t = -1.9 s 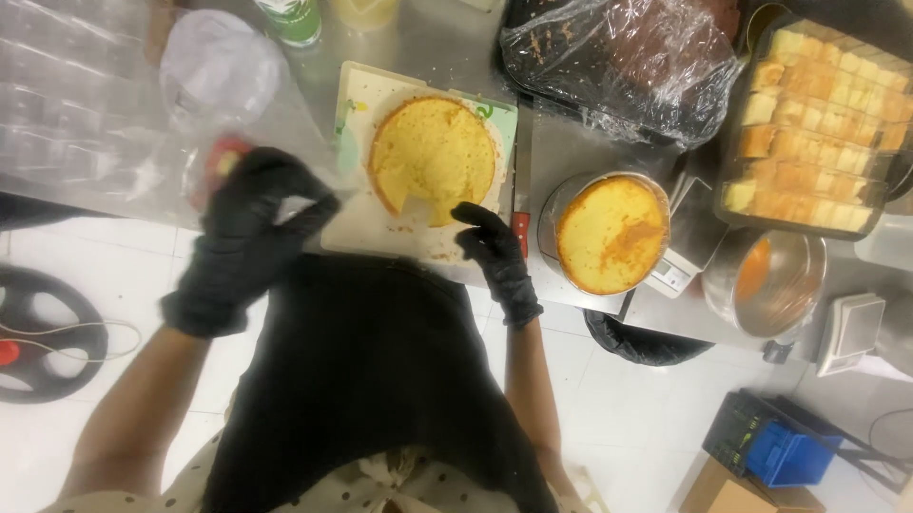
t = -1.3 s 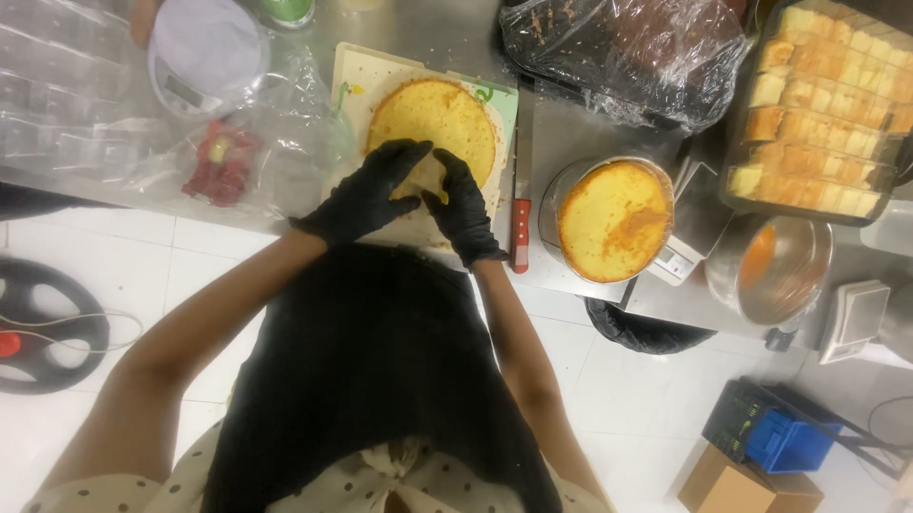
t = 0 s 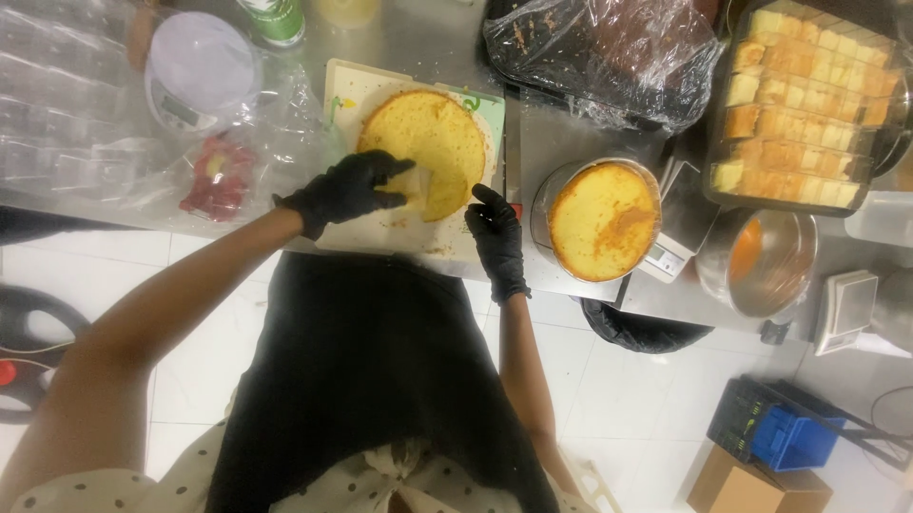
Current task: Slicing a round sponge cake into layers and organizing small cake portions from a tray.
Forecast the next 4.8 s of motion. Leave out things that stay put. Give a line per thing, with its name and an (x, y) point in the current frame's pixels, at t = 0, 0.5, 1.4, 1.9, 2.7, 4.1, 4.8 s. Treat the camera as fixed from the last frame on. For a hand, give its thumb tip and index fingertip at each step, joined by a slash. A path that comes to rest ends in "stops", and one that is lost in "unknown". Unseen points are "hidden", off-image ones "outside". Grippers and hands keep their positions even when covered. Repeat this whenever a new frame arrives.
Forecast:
clear square cake cup: (409, 182) (440, 193) (453, 205) (458, 209) hidden hidden hidden
left hand: (400, 199)/(414, 163) (431, 215)/(435, 175) (434, 228)/(441, 168) (449, 217)/(451, 170) (340, 198)/(316, 207) (155, 179)/(132, 180) (144, 130)/(130, 129)
right hand: (467, 213)/(475, 188) (448, 208)/(460, 176) (449, 227)/(466, 183) (452, 232)/(476, 191) (752, 165)/(753, 167) (517, 198)/(528, 166) (500, 210)/(506, 183)

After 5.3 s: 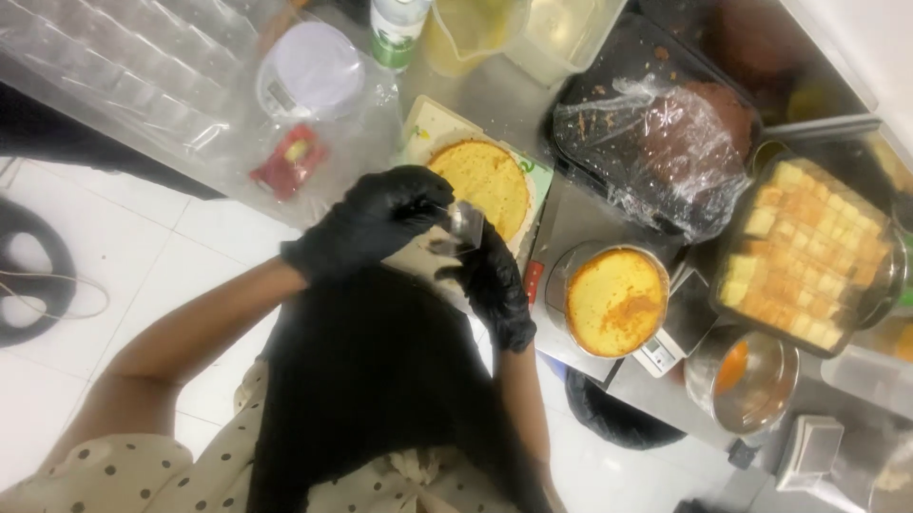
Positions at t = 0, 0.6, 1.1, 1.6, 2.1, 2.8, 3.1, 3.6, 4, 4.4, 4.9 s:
clear square cake cup: (461, 225) (475, 229) (483, 229) hidden hidden (493, 224) (486, 219) (498, 226) (498, 228) (543, 232) (799, 333)
left hand: (435, 217)/(444, 190) (467, 241)/(493, 202) (476, 241)/(501, 211) (478, 239)/(502, 216) (474, 250)/(496, 228) (474, 206)/(485, 211) (475, 239)/(484, 195) (482, 239)/(498, 190) (481, 245)/(499, 199) (517, 261)/(534, 199) (420, 203)/(420, 181)
right hand: (466, 239)/(462, 206) (472, 250)/(494, 215) (496, 258)/(519, 235) (492, 256)/(510, 234) (495, 253)/(508, 236) (491, 242)/(507, 212) (485, 241)/(504, 213) (482, 242)/(513, 213) (483, 245)/(510, 216) (548, 251)/(564, 228) (792, 338)/(798, 336)

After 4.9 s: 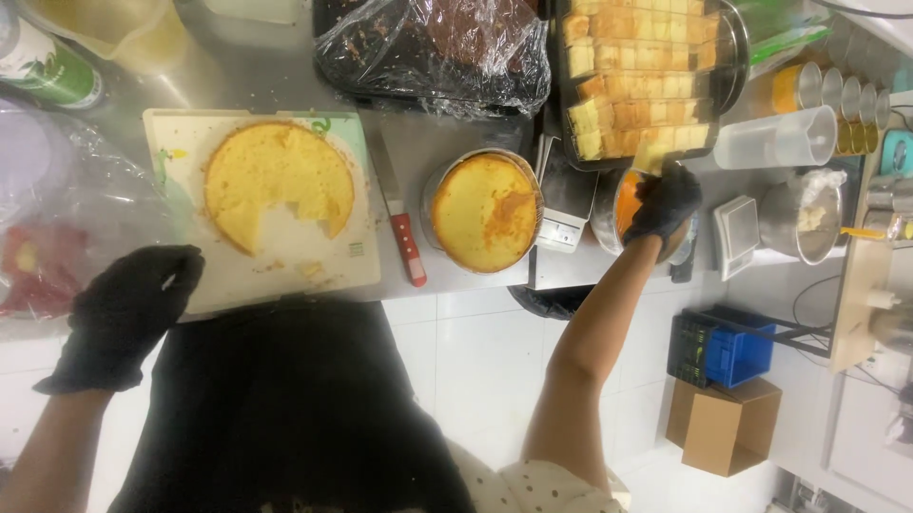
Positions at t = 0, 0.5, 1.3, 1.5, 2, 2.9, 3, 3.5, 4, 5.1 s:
clear square cake cup: (652, 152) (611, 100) (592, 80) stops
left hand: (205, 279)/(196, 253) (310, 248)/(303, 237) (470, 244)/(470, 227) (475, 244)/(474, 226) (457, 248)/(455, 230) (443, 243)/(439, 228) (439, 245)/(434, 229) (428, 257)/(427, 239) (444, 253)/(444, 236) (390, 247)/(389, 234)
right hand: (652, 158)/(656, 152) (635, 95)/(627, 93) (614, 74)/(620, 68) (609, 72)/(633, 50) (585, 39)/outside (571, 16)/outside (572, 20)/outside (580, 64)/outside (585, 63)/(611, 15) (726, 72)/(733, 65)

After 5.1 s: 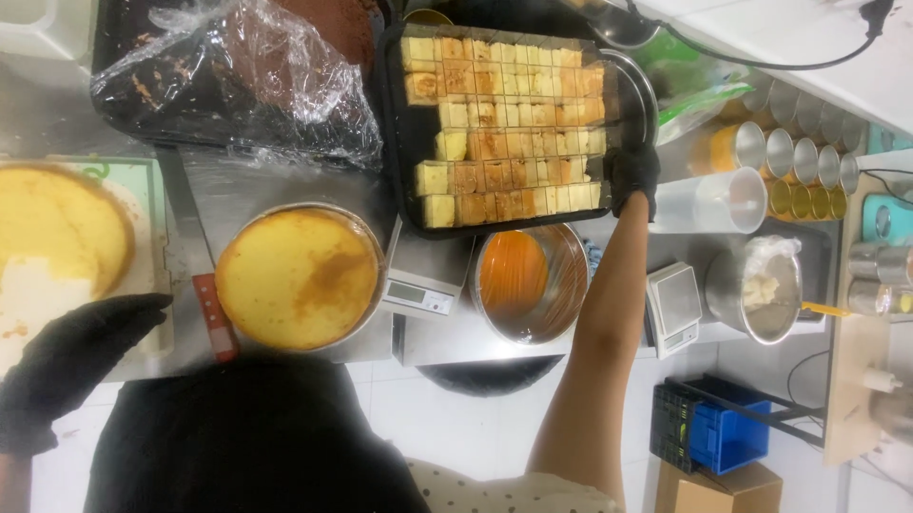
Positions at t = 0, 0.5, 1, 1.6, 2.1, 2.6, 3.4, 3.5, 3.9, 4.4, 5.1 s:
left hand: (145, 327)/(163, 307) (153, 319)/(172, 301) (153, 327)/(173, 307) (157, 322)/(172, 304) (162, 321)/(177, 303) (160, 317)/(176, 297) (171, 313)/(182, 293) (165, 318)/(173, 299) (165, 318)/(180, 301) (159, 321)/(174, 304) (167, 320)/(182, 303)
right hand: (615, 142)/(625, 134) (599, 172)/(609, 166) (588, 178)/(609, 169) (574, 171)/(600, 150) (552, 174)/(579, 133) (529, 175)/(551, 123) (464, 175)/(494, 108) (476, 176)/(506, 110) (456, 170)/(464, 124) (451, 179)/(476, 117) (444, 142)/(472, 93)

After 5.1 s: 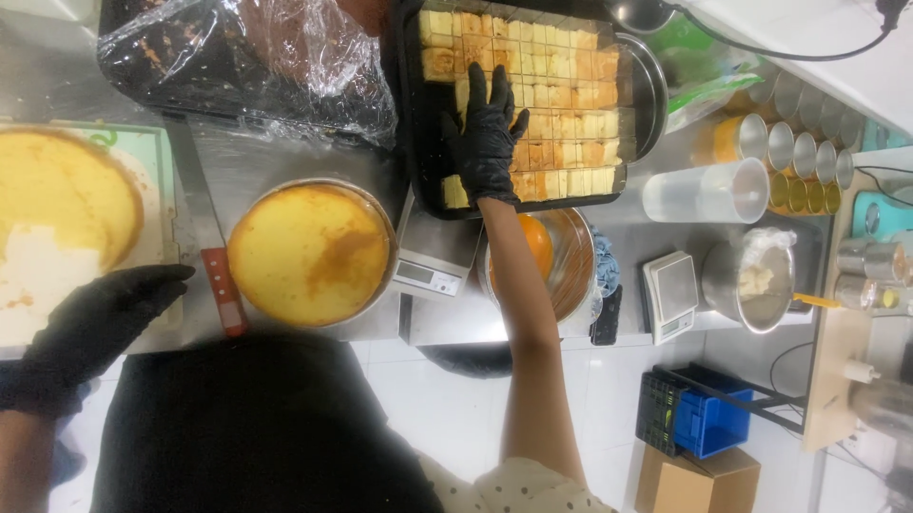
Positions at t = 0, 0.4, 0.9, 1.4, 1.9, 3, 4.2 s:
left hand: (167, 295)/(182, 278) (170, 295)/(183, 277) (156, 306)/(171, 289) (158, 295)/(174, 276) outside outside outside
right hand: (447, 117)/(477, 65) (445, 89)/(474, 41) (599, 75)/(622, 59) (594, 75)/(626, 56) (319, 201)/(303, 147) outside (106, 283)/(99, 254)

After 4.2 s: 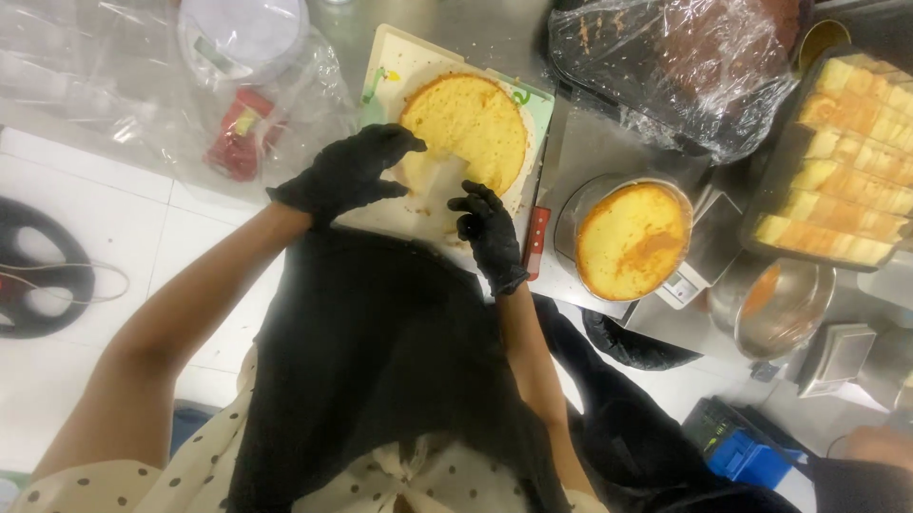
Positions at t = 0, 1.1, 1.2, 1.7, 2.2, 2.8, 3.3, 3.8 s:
clear square cake cup: (409, 168) (417, 179) (416, 178) (409, 175) (457, 183) (463, 181) (466, 186) (474, 184)
left hand: (403, 193)/(419, 144) (411, 196)/(430, 160) (409, 197)/(430, 161) (408, 196)/(418, 152) (444, 195)/(462, 169) (446, 199)/(458, 132) (452, 196)/(465, 151) (460, 197)/(470, 155)
right hand: (465, 213)/(462, 185) (452, 212)/(442, 201) (452, 213)/(441, 201) (457, 211)/(447, 199) (460, 198)/(471, 161) (456, 201)/(478, 180) (469, 206)/(483, 173) (470, 199)/(483, 173)

